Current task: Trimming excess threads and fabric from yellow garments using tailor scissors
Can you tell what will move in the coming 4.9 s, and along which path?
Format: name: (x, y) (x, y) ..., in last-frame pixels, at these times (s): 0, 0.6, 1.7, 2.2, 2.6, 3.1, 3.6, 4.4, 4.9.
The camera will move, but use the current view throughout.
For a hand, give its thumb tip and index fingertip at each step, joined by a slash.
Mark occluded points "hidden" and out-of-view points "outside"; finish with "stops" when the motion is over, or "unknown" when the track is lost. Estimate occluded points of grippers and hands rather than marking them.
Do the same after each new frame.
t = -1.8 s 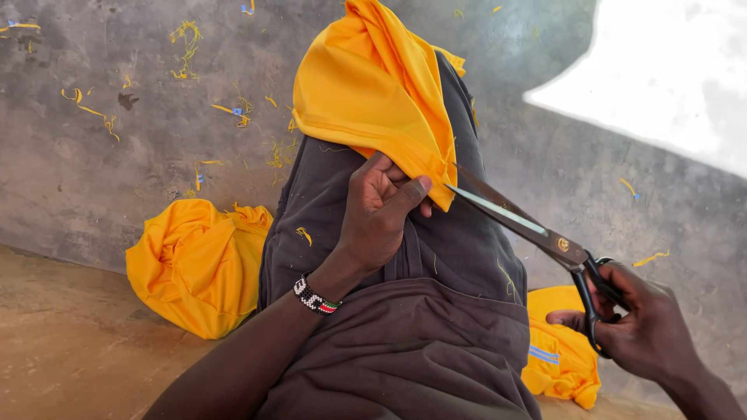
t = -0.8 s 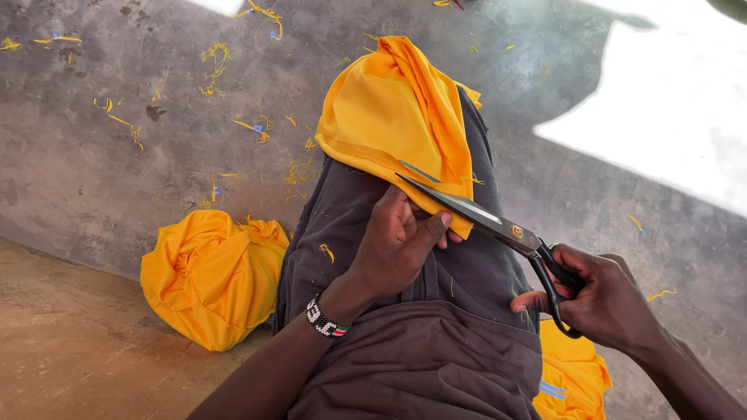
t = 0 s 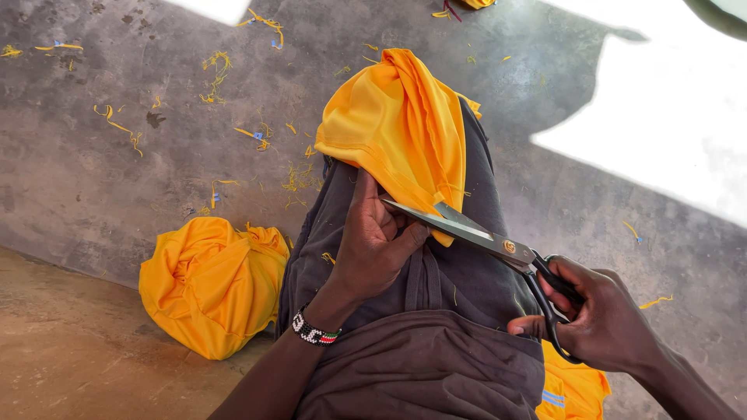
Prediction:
black-handled tailor scissors: (497, 245) (485, 237) (473, 231) (464, 224) (462, 225) (463, 221) (456, 216) (449, 216) (450, 219)
left hand: (424, 234)/(396, 157) (435, 237)/(411, 168) (406, 219)/(388, 157) (420, 229)/(393, 154) (399, 217)/(379, 152) (400, 216)/(391, 171) (409, 217)/(386, 150) (400, 213)/(383, 154) (374, 197)/(365, 152)
right hand: (510, 337)/(558, 308) (495, 326)/(548, 305) (481, 322)/(531, 295) (473, 314)/(506, 295) (468, 319)/(510, 290) (474, 307)/(507, 294) (459, 310)/(503, 281) (454, 318)/(497, 282) (461, 319)/(495, 290)

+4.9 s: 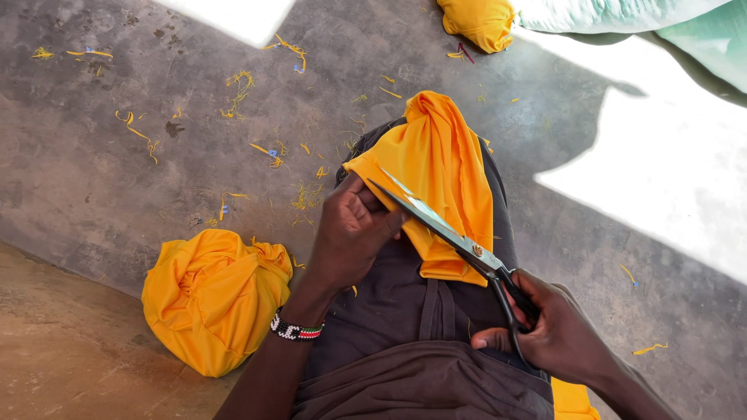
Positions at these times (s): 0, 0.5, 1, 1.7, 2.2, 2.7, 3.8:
black-handled tailor scissors: (468, 247) (463, 239) (471, 250) (467, 246) (468, 252) (463, 248) (457, 233)
left hand: (402, 221)/(396, 178) (418, 237)/(403, 197) (417, 233)/(392, 163) (426, 234)/(392, 155) (422, 236)/(399, 165) (423, 239)/(403, 175) (429, 245)/(413, 193)
right hand: (475, 347)/(510, 320) (473, 330)/(508, 313) (476, 348)/(521, 327) (466, 342)/(508, 329) (469, 350)/(515, 330) (461, 342)/(505, 327) (451, 326)/(504, 310)

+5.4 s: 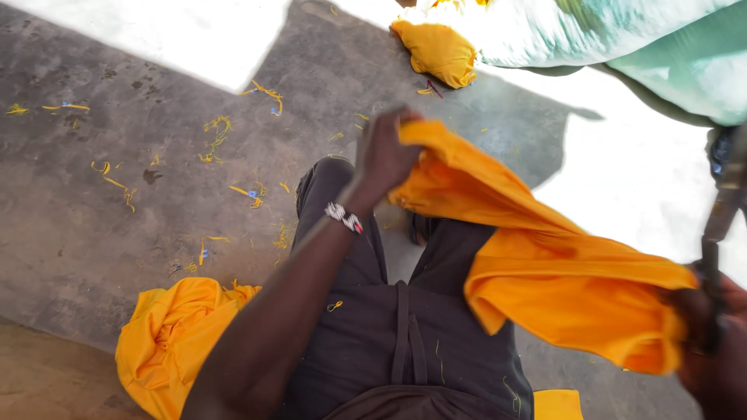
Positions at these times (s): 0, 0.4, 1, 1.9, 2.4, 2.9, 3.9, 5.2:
black-handled tailor scissors: (721, 222) (640, 288) (477, 193) (478, 220) (465, 206) (421, 214) (468, 273) (448, 179)
yellow garment with blue stripes: (537, 247) (478, 254) (441, 229) (430, 246) (420, 242) (415, 238) (444, 230) (425, 234)
left hand: (423, 149)/(420, 124) (362, 166)/(373, 137) (388, 218)/(383, 207) (365, 302)/(371, 297) (368, 252)/(363, 239) (327, 225)/(330, 221) (366, 242)/(371, 238) (349, 218)/(357, 203)
right hand: (663, 315)/(665, 292) (609, 357)/(625, 340) (477, 259)/(494, 255) (468, 290)/(468, 273) (453, 266)/(472, 267) (421, 269)/(440, 269) (499, 339)/(530, 317) (444, 244)/(463, 246)

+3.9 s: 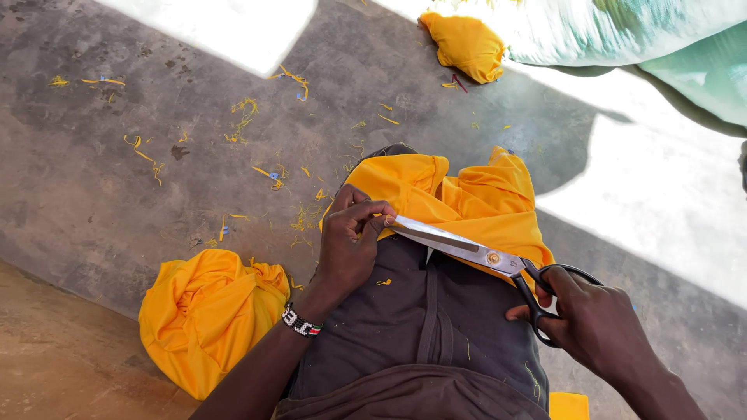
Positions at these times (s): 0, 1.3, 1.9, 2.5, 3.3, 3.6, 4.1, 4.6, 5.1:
black-handled tailor scissors: (488, 257) (473, 158) (423, 190) (426, 189) (492, 219) (497, 224) (482, 218) (473, 218) (491, 220)
yellow garment with blue stripes: (467, 210) (447, 213) (470, 210) (465, 212) (467, 229) stops
left hand: (387, 219)/(393, 215) (371, 194)/(380, 179) (362, 197)/(368, 183) (389, 200)/(393, 205) (381, 191)/(383, 192) (379, 191)/(381, 190) (382, 200)/(382, 198) (378, 204)/(382, 198) (388, 202)/(391, 204)
right hand: (517, 323)/(550, 303) (466, 224)/(486, 227) (451, 240)/(462, 234) (460, 246)/(463, 234) (531, 279)/(569, 274) (552, 284)/(574, 274) (542, 280)/(551, 256) (512, 270)/(538, 260) (514, 281)/(552, 266)

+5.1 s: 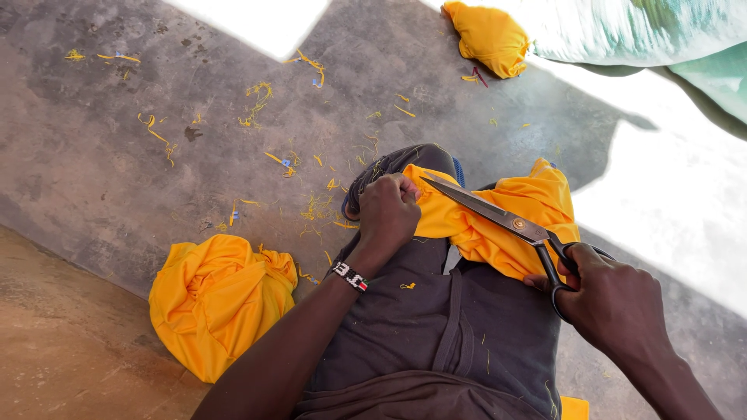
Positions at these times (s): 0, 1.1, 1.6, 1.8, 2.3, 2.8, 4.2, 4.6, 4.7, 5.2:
black-handled tailor scissors: (512, 223) (503, 225) (512, 225) (515, 227) (518, 228) (513, 223) (538, 209) (490, 184) (477, 179) (487, 159)
yellow garment with blue stripes: (490, 228) (492, 229) (493, 229) (492, 230) (491, 230) (492, 231) (486, 228) (472, 218) (472, 219) (482, 222)
left hand: (409, 197)/(411, 199) (397, 191)/(402, 192) (406, 211)/(411, 187) (406, 203)/(410, 192) (401, 188)/(402, 192) (402, 192)/(403, 188) (330, 183)/(333, 198) (398, 214)/(387, 213) (403, 214)/(396, 212) (431, 216)/(439, 173)
right hand: (533, 287)/(572, 274) (555, 293)/(570, 259) (542, 289)/(570, 276) (539, 292)/(577, 287) (539, 296)/(591, 296) (542, 300)/(601, 288) (558, 281)/(607, 286) (495, 254)/(533, 268) (479, 248)/(510, 261) (465, 228)/(484, 229)

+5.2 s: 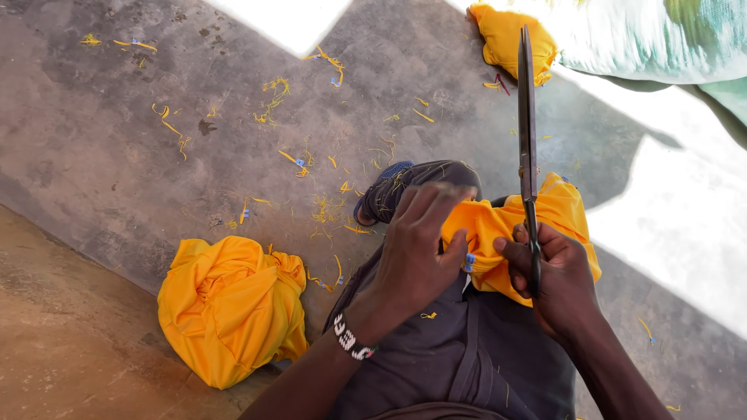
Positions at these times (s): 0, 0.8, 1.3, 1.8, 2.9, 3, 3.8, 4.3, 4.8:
black-handled tailor scissors: (528, 175) (505, 157) (493, 154) (493, 156) (483, 158) (481, 159) (555, 243) (547, 241) (550, 207)
left hand: (466, 233)/(479, 190) (465, 234)/(478, 215) (448, 207)/(452, 212) (450, 248)/(450, 222) (431, 227)/(431, 226) (430, 223)/(431, 228) (422, 195)/(423, 194) (435, 197)/(437, 197) (394, 190)/(378, 164)
right hand: (497, 246)/(517, 248) (480, 224)/(495, 226) (474, 219)/(486, 217) (476, 220)/(487, 219) (468, 220)/(478, 220) (468, 220)/(479, 221) (593, 321)/(641, 321) (588, 322)/(643, 322) (565, 281)/(607, 290)

